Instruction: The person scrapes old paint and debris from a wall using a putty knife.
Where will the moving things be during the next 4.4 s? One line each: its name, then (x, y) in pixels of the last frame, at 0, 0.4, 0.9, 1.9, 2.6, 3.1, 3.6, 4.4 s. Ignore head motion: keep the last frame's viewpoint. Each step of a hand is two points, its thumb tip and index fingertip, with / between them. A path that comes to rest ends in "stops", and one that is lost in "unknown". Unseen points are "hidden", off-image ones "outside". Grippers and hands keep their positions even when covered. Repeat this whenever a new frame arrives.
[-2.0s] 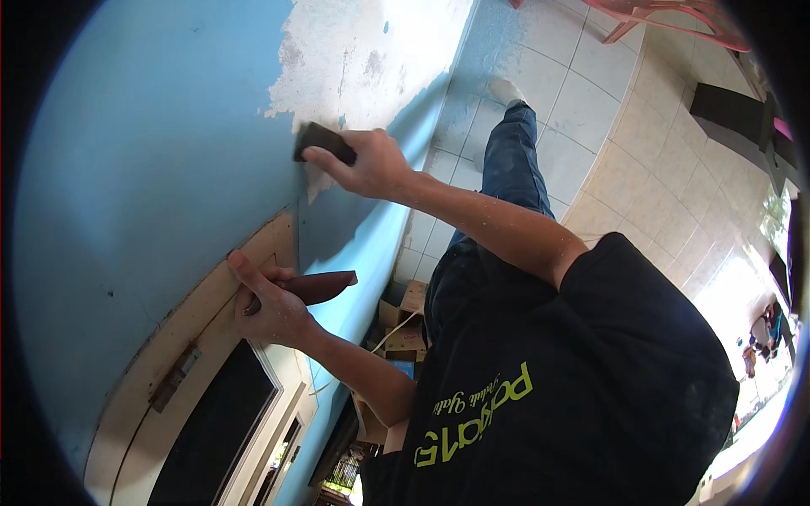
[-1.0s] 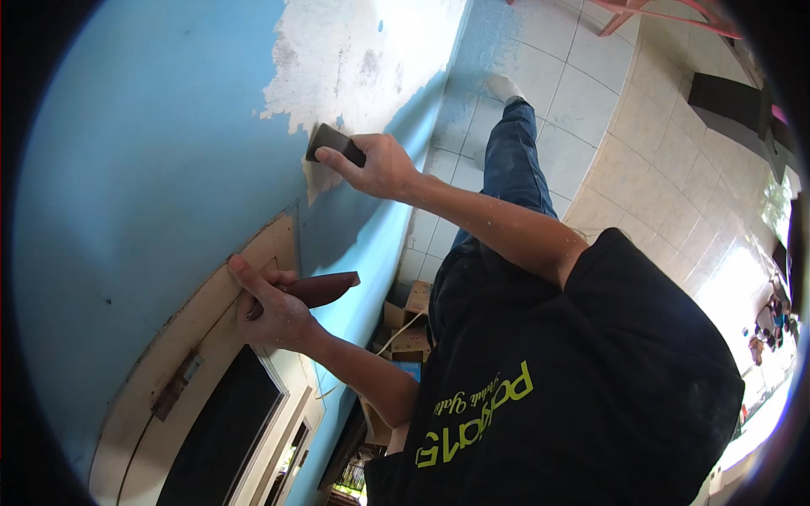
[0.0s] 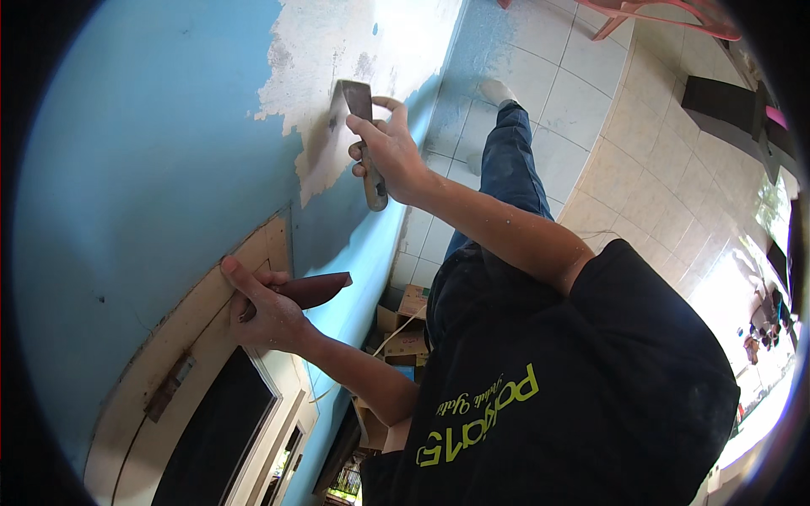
metal putty knife: (364, 137) (331, 180) (328, 168) (326, 176) (335, 136) (333, 133) (336, 163) (330, 161)
right hand: (345, 125)/(368, 111) (337, 197)/(326, 160) (334, 201)/(319, 166) (334, 210)/(318, 175) (326, 141)/(335, 151) (323, 146)/(335, 155) (325, 168)/(335, 186) (322, 166)/(325, 197)

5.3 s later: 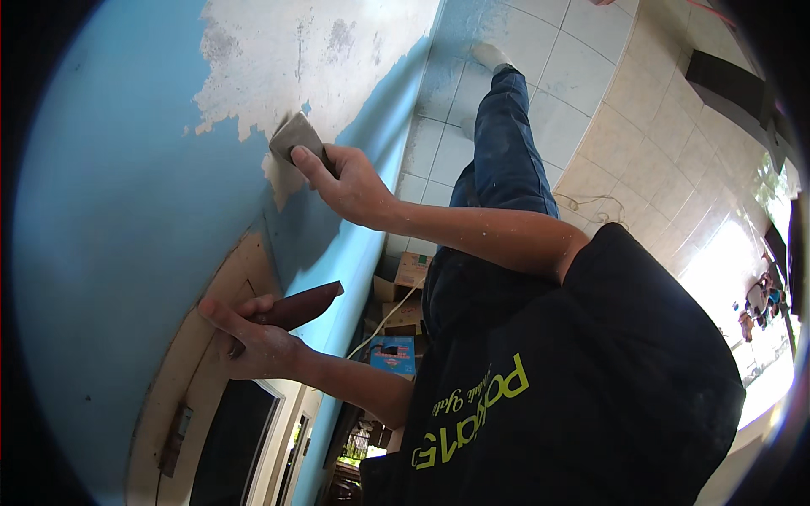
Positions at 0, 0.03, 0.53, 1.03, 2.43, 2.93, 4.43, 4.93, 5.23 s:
metal putty knife: (306, 145) (308, 146) (306, 155) (310, 171) (303, 157) (296, 136) (314, 162) (306, 157) (304, 160)
right hand: (301, 158)/(313, 188) (301, 158)/(313, 188) (299, 164)/(307, 191) (297, 164)/(309, 189) (295, 158)/(297, 186) (293, 155)/(302, 187) (302, 155)/(314, 173) (297, 171)/(310, 182) (296, 177)/(310, 190)

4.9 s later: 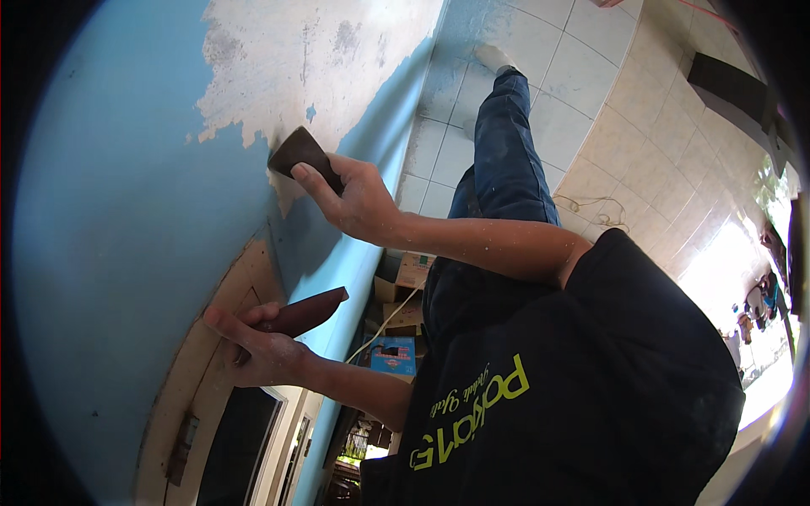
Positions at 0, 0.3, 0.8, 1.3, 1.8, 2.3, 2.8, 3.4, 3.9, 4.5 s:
metal putty knife: (308, 162) (306, 165) (295, 125) (300, 160) (311, 177) (312, 164) (313, 109) (354, 228) (388, 183) (295, 64)
rolled reddish-brown sandpaper: (299, 316) (299, 315) (299, 317) (299, 318) (301, 319) (300, 318) (299, 316) (320, 302) (358, 304) (375, 295)
left hand: (204, 311)/(262, 323) (203, 311)/(262, 321) (204, 313)/(263, 323) (207, 306)/(259, 322) (205, 309)/(264, 319) (204, 310)/(262, 322) (206, 308)/(262, 321) (252, 316)/(277, 284) (300, 335)/(296, 297) (273, 280)/(302, 251)
right hand: (299, 176)/(311, 186) (298, 182)/(312, 195) (287, 157)/(298, 171) (291, 179)/(309, 186) (296, 177)/(319, 180) (299, 165)/(326, 165) (297, 130)/(321, 137) (361, 237)/(379, 229) (398, 196)/(407, 179) (289, 83)/(311, 73)

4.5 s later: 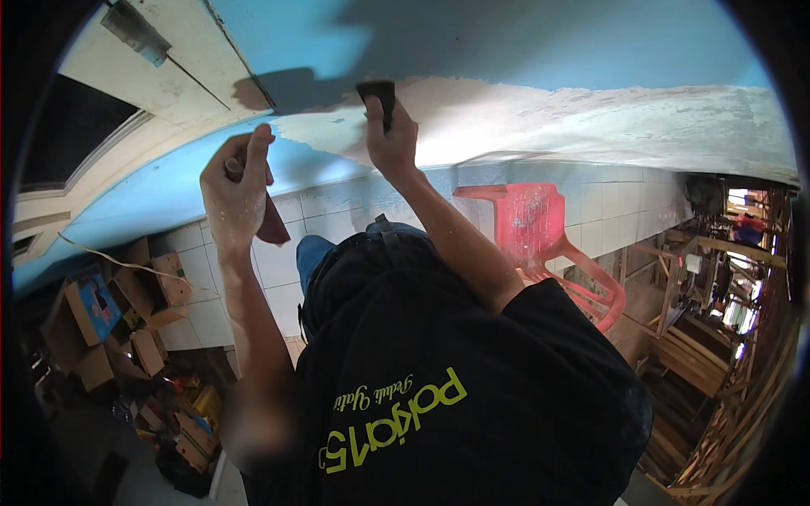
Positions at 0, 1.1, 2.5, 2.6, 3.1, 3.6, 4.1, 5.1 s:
metal putty knife: (380, 104) (370, 100) (364, 112) (366, 112) (368, 110) (366, 110) (375, 112) (380, 104)
rolled reddish-brown sandpaper: (262, 209) (280, 199) (267, 161) stops
left hand: (264, 126)/(269, 142) (285, 114)/(283, 136) (273, 73)/(262, 104) stops
right hand: (370, 104)/(370, 113) (358, 102)/(361, 109) (353, 108)/(350, 121) (354, 107)/(351, 127) (356, 109)/(360, 117) (352, 103)/(352, 111) (363, 111)/(366, 121) (368, 105)/(382, 119)

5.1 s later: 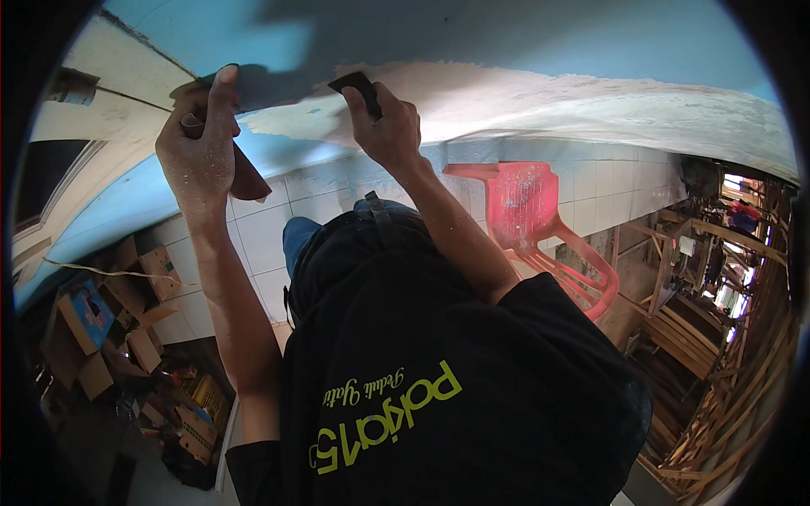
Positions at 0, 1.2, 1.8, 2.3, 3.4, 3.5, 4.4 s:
metal putty knife: (361, 91) (359, 87) (346, 104) (347, 98) (348, 96) (336, 131) (345, 106)
right hand: (347, 94)/(363, 107) (348, 93)/(364, 94) (330, 105)/(334, 99) (334, 103)/(353, 109) (332, 112)/(352, 108) (306, 141)/(322, 132) (331, 108)/(337, 111)

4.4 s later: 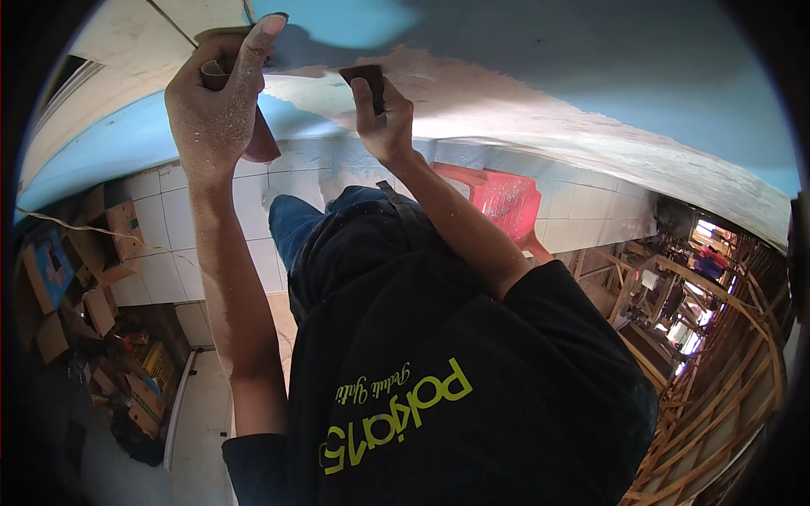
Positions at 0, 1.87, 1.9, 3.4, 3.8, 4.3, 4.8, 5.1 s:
metal putty knife: (368, 86) (369, 83) (369, 82) (359, 83) (316, 82) (351, 88) (352, 85) (356, 81)
right hand: (354, 85)/(358, 89) (356, 87)/(377, 91) (352, 87)/(374, 89) (345, 88)/(363, 95) (308, 90)/(331, 88) (339, 89)/(341, 96) (340, 86)/(350, 93) (343, 87)/(359, 97)

